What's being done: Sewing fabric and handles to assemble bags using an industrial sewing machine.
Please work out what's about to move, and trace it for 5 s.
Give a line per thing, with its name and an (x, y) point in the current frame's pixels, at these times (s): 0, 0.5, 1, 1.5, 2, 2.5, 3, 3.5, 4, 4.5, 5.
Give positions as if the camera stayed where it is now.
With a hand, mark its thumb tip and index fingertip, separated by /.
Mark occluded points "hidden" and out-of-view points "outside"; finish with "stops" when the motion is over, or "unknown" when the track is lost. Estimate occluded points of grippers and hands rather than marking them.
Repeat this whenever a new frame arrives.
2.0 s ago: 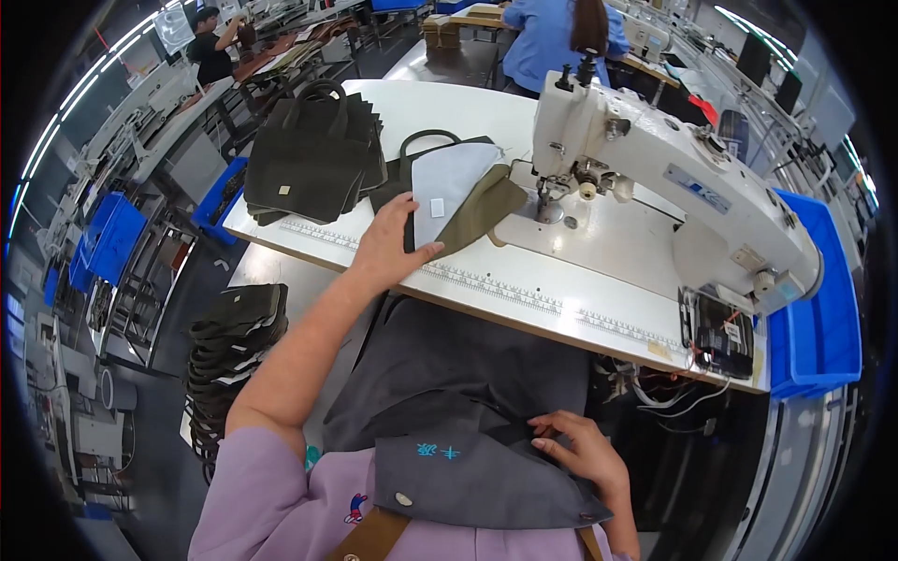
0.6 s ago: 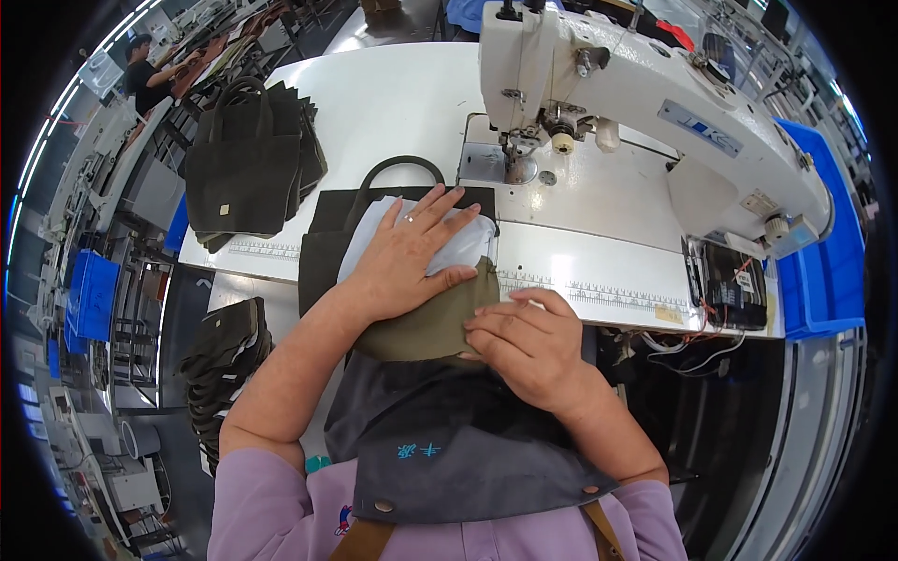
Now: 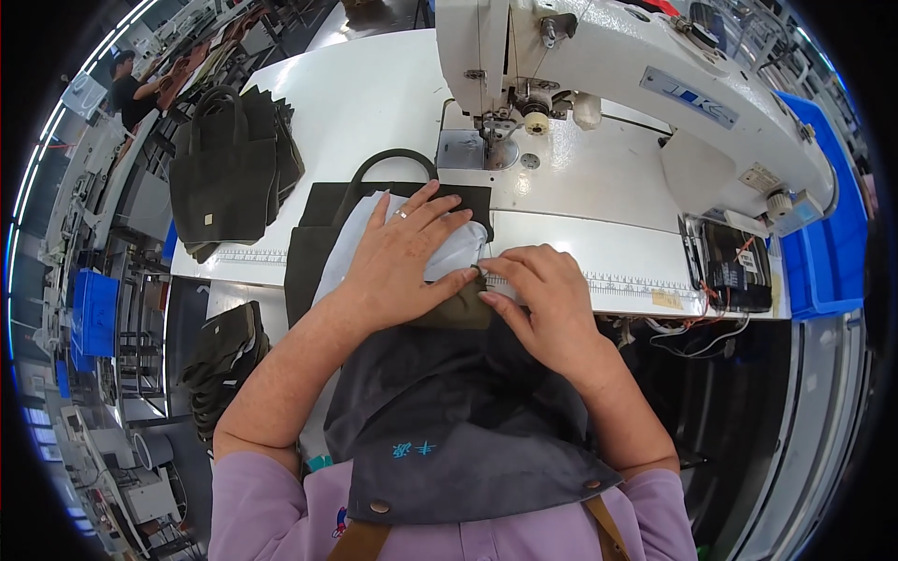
dark olive bag panel with handle and lining: (390, 255) (377, 252) (369, 242) (377, 257) (399, 258) (405, 262) (410, 251) (398, 241) (382, 254) (428, 287) (462, 301)
left hand: (469, 279)/(467, 213) (436, 268)/(455, 228) (424, 250)/(440, 226) (444, 268)/(454, 247) (463, 286)/(477, 270) (468, 290)/(480, 273) (452, 305)/(472, 294) (447, 304)/(451, 303) (457, 361)/(447, 336) (443, 221)/(410, 171) (477, 241)/(446, 189)
right hand: (491, 297)/(491, 269) (466, 319)/(462, 285) (464, 296)/(476, 289) (454, 313)/(458, 333) (478, 335)/(478, 350) (480, 344)/(480, 363) (503, 307)/(518, 267) (456, 314)/(467, 266) (483, 298)/(488, 257) (495, 315)/(498, 296) (500, 241)/(518, 189)

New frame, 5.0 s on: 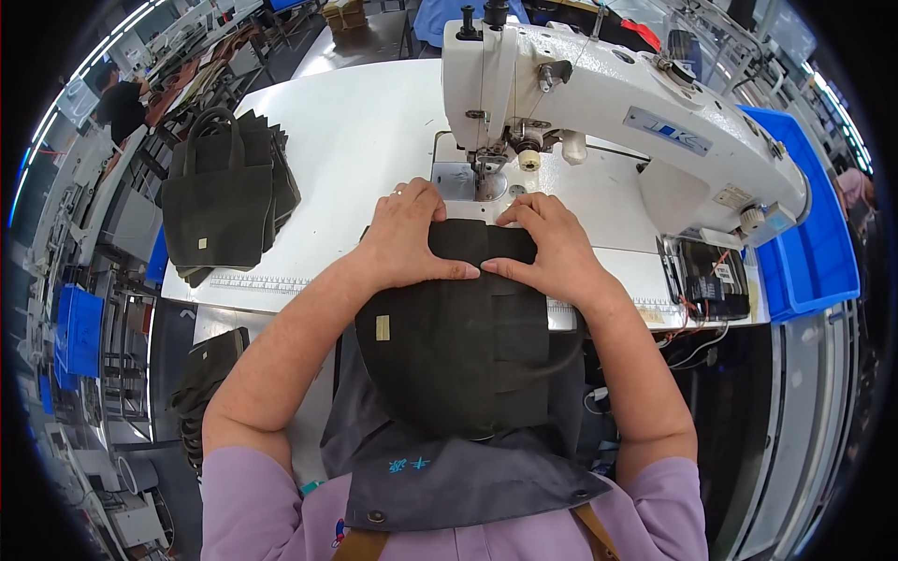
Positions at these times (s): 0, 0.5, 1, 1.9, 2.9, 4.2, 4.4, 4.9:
dark olive bag panel with handle and lining: (456, 325) (458, 331) (472, 336) (440, 292) (457, 342) (213, 369) stops
left hand: (469, 268)/(438, 219) (473, 261)/(451, 243) (498, 357)/(502, 291) (395, 234)/(397, 240) (352, 364)/(347, 360) (195, 404)/(187, 402) (193, 396)/(186, 402) (198, 395)/(190, 397)
right hand: (491, 267)/(506, 218) (489, 275)/(506, 232) (486, 260)/(496, 247) (549, 300)/(546, 274) (454, 388)/(481, 371) (440, 273)/(444, 272) (436, 262)/(441, 268) (431, 269)/(439, 273)

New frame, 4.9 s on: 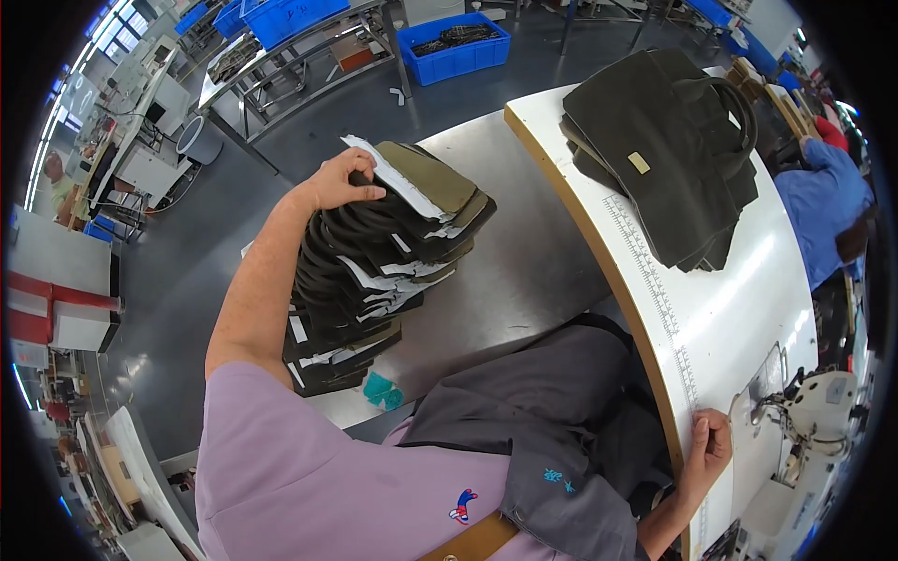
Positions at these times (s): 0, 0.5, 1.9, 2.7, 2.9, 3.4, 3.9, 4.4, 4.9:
dark olive bag panel with handle and lining: (413, 182) (422, 167) (444, 223) (470, 221) stops
left hand: (377, 193)/(364, 182) (379, 184)/(366, 181) (393, 235)/(385, 208) (249, 332)/(272, 320) (251, 329)/(269, 320) (244, 325)/(263, 313) (226, 281)/(214, 287) (652, 133)/(651, 88) (672, 126)/(694, 54)
right hand: (703, 419)/(698, 421) (701, 420)/(696, 423) (703, 419)/(697, 422) (709, 408)/(705, 411) (707, 411)/(703, 416) (695, 418)/(691, 422) (685, 428)/(686, 429) (679, 425)/(680, 426) (668, 428)/(677, 427)

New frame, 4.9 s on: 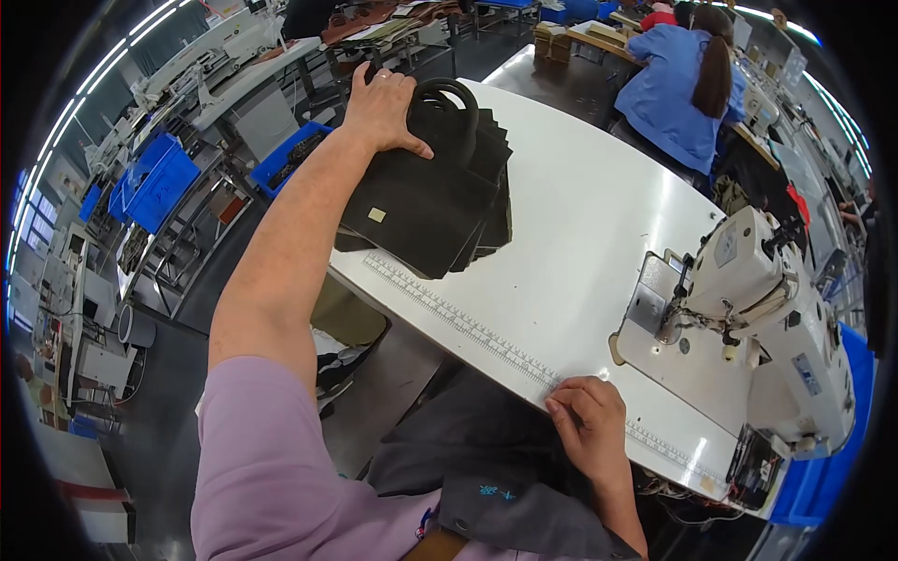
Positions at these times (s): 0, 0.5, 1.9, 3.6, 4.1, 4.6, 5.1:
dark olive bag panel with handle and lining: (417, 189) (416, 191) (414, 204) (558, 375) (555, 396) (581, 443) (574, 451)
left hand: (423, 152)/(413, 77) (396, 161)/(391, 121) (372, 195)/(371, 207) (614, 352)/(633, 297) (613, 335)/(615, 317) (651, 401)/(658, 377) (643, 396)/(637, 386)
right hand: (549, 404)/(557, 399) (557, 398)/(562, 396) (429, 143)/(418, 151) (647, 342)/(654, 336) (653, 351)/(656, 337) (639, 385)/(647, 371) (649, 418)/(658, 415)

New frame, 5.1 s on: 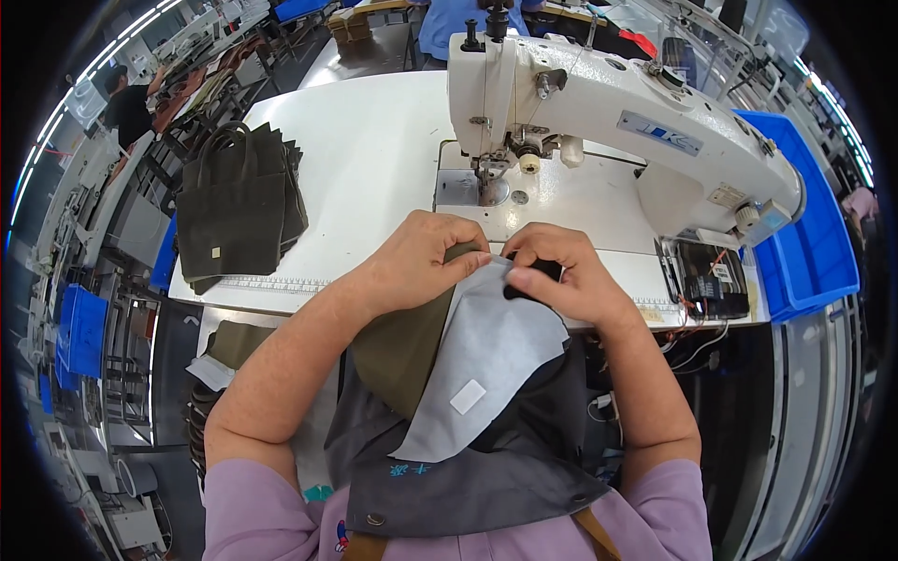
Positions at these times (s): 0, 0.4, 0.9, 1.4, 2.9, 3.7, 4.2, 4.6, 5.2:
dark olive bag panel with handle and lining: (463, 351) (458, 334) (442, 336) (432, 340) (423, 337) (422, 341) (423, 342) (426, 343) (440, 335)
left hand: (485, 261)/(477, 256) (487, 249)/(485, 240) (475, 260)/(474, 249) (439, 304)/(426, 292) (424, 306)/(415, 301) (417, 311)/(404, 296) (421, 314)/(413, 304) (427, 314)/(422, 303) (462, 251)/(462, 247)
right hand: (503, 277)/(517, 270) (501, 266)/(516, 242) (493, 284)/(510, 262) (468, 313)/(480, 308) (460, 306)/(465, 299) (453, 312)/(463, 308) (451, 312)/(463, 307) (455, 309)/(469, 303) (489, 262)/(483, 247)

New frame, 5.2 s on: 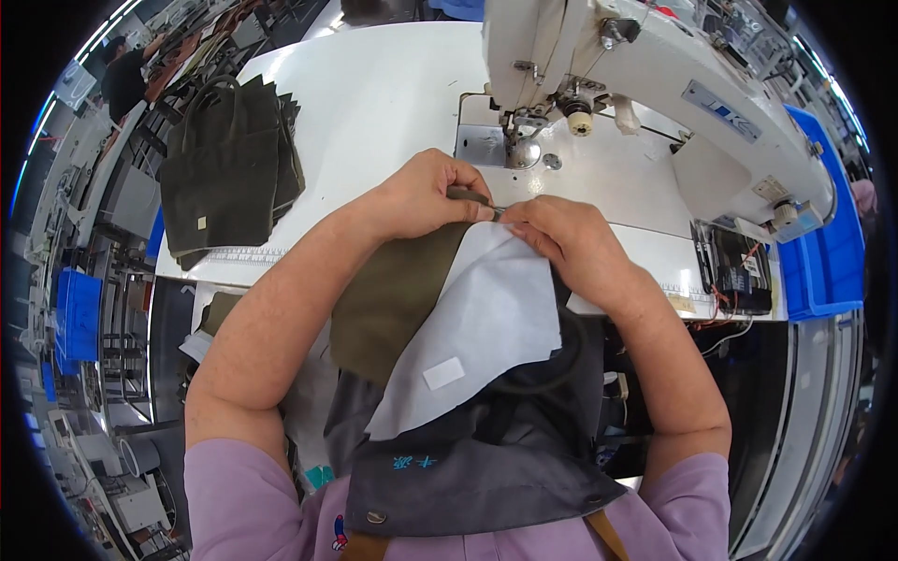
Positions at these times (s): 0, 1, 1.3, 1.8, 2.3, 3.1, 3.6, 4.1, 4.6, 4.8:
dark olive bag panel with handle and lining: (456, 316) (494, 272) (493, 270) (494, 269) (492, 266) (492, 261) (480, 254) (418, 175) (419, 173) (421, 169)
left hand: (483, 220)/(483, 214) (490, 155)/(489, 153) (487, 152)/(486, 150) (491, 151)/(486, 150) (487, 148)/(486, 148) (488, 143)/(485, 142) (485, 141)/(480, 136) (515, 230)/(502, 167) (471, 208)/(499, 161) (478, 191)/(491, 142)
right hand: (516, 234)/(509, 217) (539, 172)/(531, 172) (547, 176)/(524, 163) (551, 177)/(526, 165) (550, 171)/(527, 161) (547, 169)/(530, 158) (537, 160)/(526, 154) (519, 198)/(520, 186) (525, 197)/(521, 177) (525, 197)/(519, 176)

